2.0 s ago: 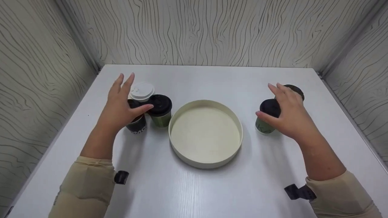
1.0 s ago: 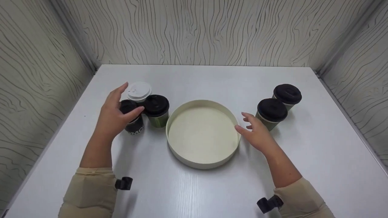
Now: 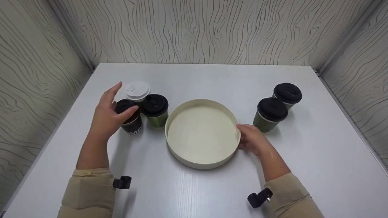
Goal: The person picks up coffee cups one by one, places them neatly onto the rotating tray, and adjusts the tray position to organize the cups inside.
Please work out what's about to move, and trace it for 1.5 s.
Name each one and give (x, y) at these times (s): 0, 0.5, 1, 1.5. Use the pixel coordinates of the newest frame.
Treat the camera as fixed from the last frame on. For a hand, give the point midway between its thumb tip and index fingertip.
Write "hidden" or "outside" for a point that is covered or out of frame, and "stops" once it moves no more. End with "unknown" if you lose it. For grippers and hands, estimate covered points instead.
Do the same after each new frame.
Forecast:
left hand: (135, 99) (123, 97) (118, 107) unknown

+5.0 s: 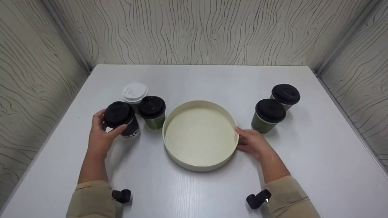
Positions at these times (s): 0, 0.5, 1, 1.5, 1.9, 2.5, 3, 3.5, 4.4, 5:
black coffee cup with white lettering: (122, 119) (122, 118) (126, 116) (136, 115) (147, 116) (166, 115) (172, 120) (174, 125) stops
left hand: (123, 122) (123, 121) (127, 119) (137, 118) (147, 119) (168, 118) (174, 123) (175, 128) (176, 130) (171, 128)

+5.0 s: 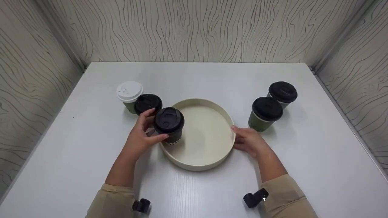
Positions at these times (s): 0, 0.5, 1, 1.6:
left hand: (166, 127) (160, 127) (150, 124) (147, 121)

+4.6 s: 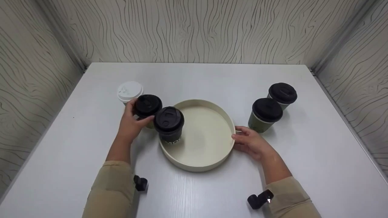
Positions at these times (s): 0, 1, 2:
green coffee cup with black lid: (149, 111) (140, 114) (139, 114)
left hand: (152, 113) (142, 115) (141, 116)

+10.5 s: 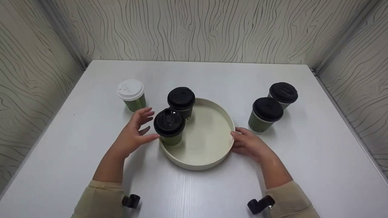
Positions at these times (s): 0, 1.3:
left hand: (161, 127) (149, 116)
right hand: (236, 137) (234, 125)

